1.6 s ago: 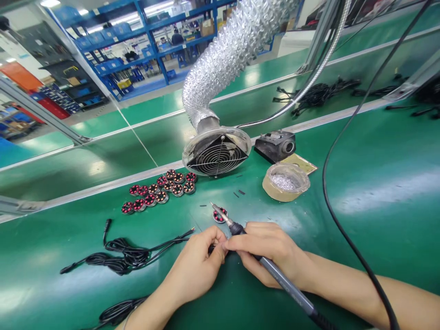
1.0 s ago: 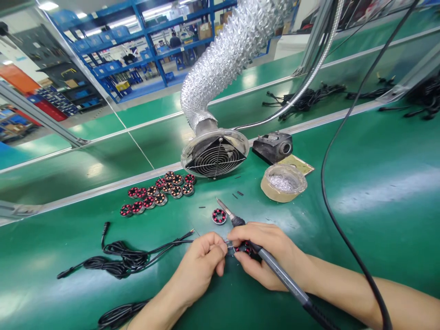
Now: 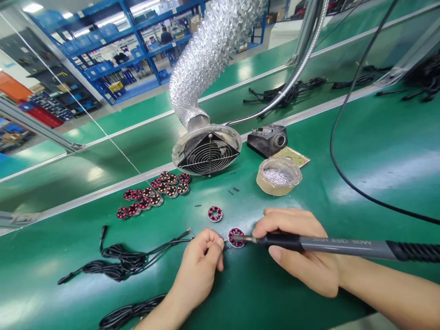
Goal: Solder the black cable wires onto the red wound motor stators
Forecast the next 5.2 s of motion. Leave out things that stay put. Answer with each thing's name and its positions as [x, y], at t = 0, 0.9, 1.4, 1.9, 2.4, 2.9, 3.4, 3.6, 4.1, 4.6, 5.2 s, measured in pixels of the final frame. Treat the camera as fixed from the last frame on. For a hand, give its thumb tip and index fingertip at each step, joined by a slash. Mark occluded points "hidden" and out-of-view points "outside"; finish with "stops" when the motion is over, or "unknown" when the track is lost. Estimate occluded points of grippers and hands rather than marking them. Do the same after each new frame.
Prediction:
grey soldering iron: [316, 244] [315, 251] [266, 257] [263, 262] [262, 262] [263, 262] [257, 259] [259, 240] [293, 243] [309, 240] [315, 243]
coiled black cable: [129, 313] [133, 309] [129, 310] [128, 311] [126, 312] [121, 318] [118, 318] [120, 315] [123, 310] [126, 308] [129, 305]
left hand: [225, 235]/[219, 251] [228, 234]/[221, 252] [224, 235]/[219, 260] [225, 239]/[223, 259] [226, 248]/[226, 267] [225, 244]/[223, 262] [226, 238]/[216, 255] [226, 236]/[215, 251] [227, 232]/[216, 246] stops
right hand: [271, 245]/[259, 245] [270, 247]/[258, 248] [237, 235]/[225, 242] [237, 245]/[224, 251] [237, 241]/[223, 248] [237, 245]/[222, 252] [237, 245]/[222, 246] [236, 236]/[223, 226] [255, 233]/[237, 218] [270, 242]/[257, 243] [272, 242]/[259, 243]

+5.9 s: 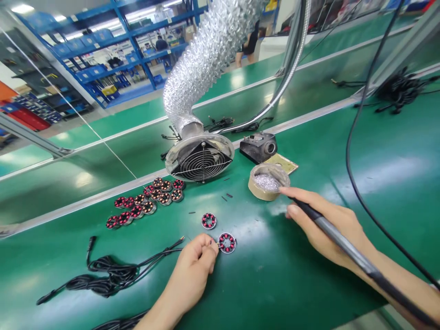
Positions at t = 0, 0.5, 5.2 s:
grey soldering iron: [327, 227] [245, 253] hidden
coiled black cable: [120, 324] outside outside
thin solder wire: [117, 159] [112, 150] [190, 164]
left hand: [220, 239]/[210, 257] [217, 249]/[211, 262] unknown
right hand: [288, 204]/[277, 191] [230, 244]/[216, 245] unknown

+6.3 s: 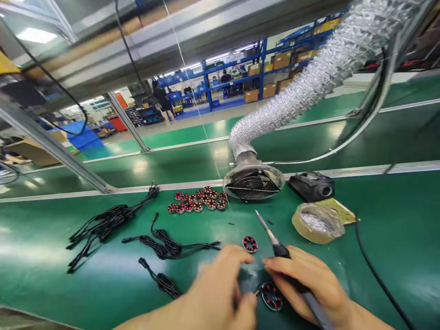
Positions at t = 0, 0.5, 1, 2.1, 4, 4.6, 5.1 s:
grey soldering iron: [299, 282] [274, 262] [273, 271] [284, 268] [287, 267] [300, 270] [297, 276]
red wound motor stator: [250, 244] [251, 245] [252, 259] [264, 255] [270, 257] hidden hidden
coiled black cable: [167, 241] [167, 241] [167, 241] [170, 239] [177, 255] [187, 251] [191, 254]
thin solder wire: [205, 133] [198, 155] [207, 161] [208, 157] [180, 163] [199, 157] [190, 143]
left hand: [231, 270]/[234, 247] [240, 236]/[237, 241] [244, 247]/[239, 255] [225, 253]/[223, 253] [202, 247]/[192, 251] [248, 274]/[245, 276] [256, 245]/[254, 264]
right hand: [280, 267]/[268, 268] [258, 251]/[252, 245] [259, 266]/[249, 250] [268, 260]/[259, 247] [275, 265]/[261, 245] [272, 264]/[269, 245] [272, 267]/[269, 263]

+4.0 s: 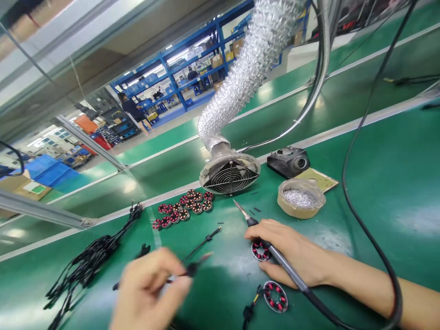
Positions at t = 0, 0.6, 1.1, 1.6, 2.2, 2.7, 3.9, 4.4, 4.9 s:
grey soldering iron: [276, 256] [287, 258] [283, 267] [281, 262] [279, 256] [276, 265] [316, 235] [316, 238] [325, 248]
coiled black cable: [165, 280] [174, 272] [176, 275] [179, 278] [171, 283] [168, 283] [172, 280] stops
thin solder wire: [134, 179] [150, 167] [138, 155] [145, 136] [149, 143] [152, 149] [162, 165] stops
left hand: [181, 268]/[170, 276] [242, 275]/[239, 279] [239, 243]/[245, 262] [243, 254]/[245, 264] [243, 250]/[240, 265] [244, 261]/[243, 271] [243, 245]/[241, 254] stops
right hand: [265, 257]/[247, 241] [260, 260]/[252, 241] [259, 264]/[253, 263] unknown

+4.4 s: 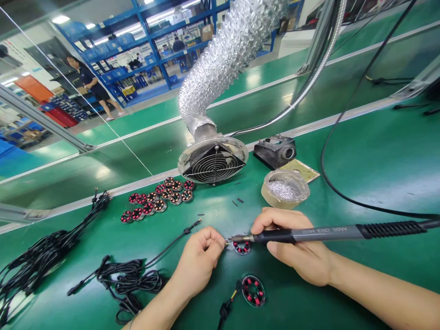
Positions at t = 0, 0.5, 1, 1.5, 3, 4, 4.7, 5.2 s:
grey soldering iron: [305, 235] [315, 248] [288, 254] [265, 261] [315, 258] [317, 264] [320, 262] [287, 260]
right hand: [269, 238]/[258, 240] [275, 247]/[261, 249] [251, 237]/[235, 227] [236, 240]/[222, 242] [273, 252]/[259, 255] [274, 257]/[260, 257] [274, 256]/[261, 254] [251, 235]/[237, 234]

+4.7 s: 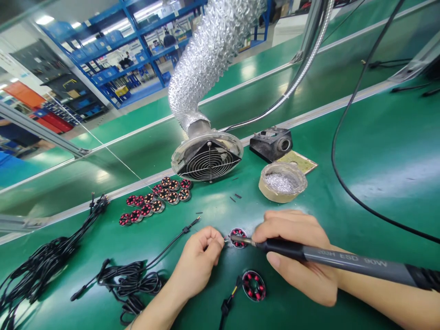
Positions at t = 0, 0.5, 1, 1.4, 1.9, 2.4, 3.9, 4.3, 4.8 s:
grey soldering iron: [318, 256] [284, 255] [269, 264] [265, 268] [265, 261] [261, 266] [255, 255] [245, 274] [320, 238]
red wound motor stator: [238, 238] [238, 239] hidden hidden hidden hidden [229, 236] [232, 234] [236, 232]
coiled black cable: [142, 282] [141, 283] [138, 286] [138, 288] [137, 287] [140, 285] [147, 286] [149, 287] [153, 286]
thin solder wire: [118, 158] [117, 157] [114, 156] [116, 153] [110, 155] [110, 153] [116, 155] [118, 156] [126, 152]
left hand: [228, 235]/[220, 249] [227, 236]/[220, 250] [223, 242]/[223, 254] [231, 240]/[225, 258] [229, 237]/[219, 252] [230, 234]/[216, 251] [231, 232]/[218, 245] stops
right hand: [271, 251]/[258, 250] [248, 232]/[233, 232] [239, 242]/[226, 250] [238, 242]/[225, 251] [239, 245]/[228, 250] [235, 249]/[224, 255] [238, 237]/[221, 234] [229, 240]/[215, 238] [273, 232]/[252, 224]

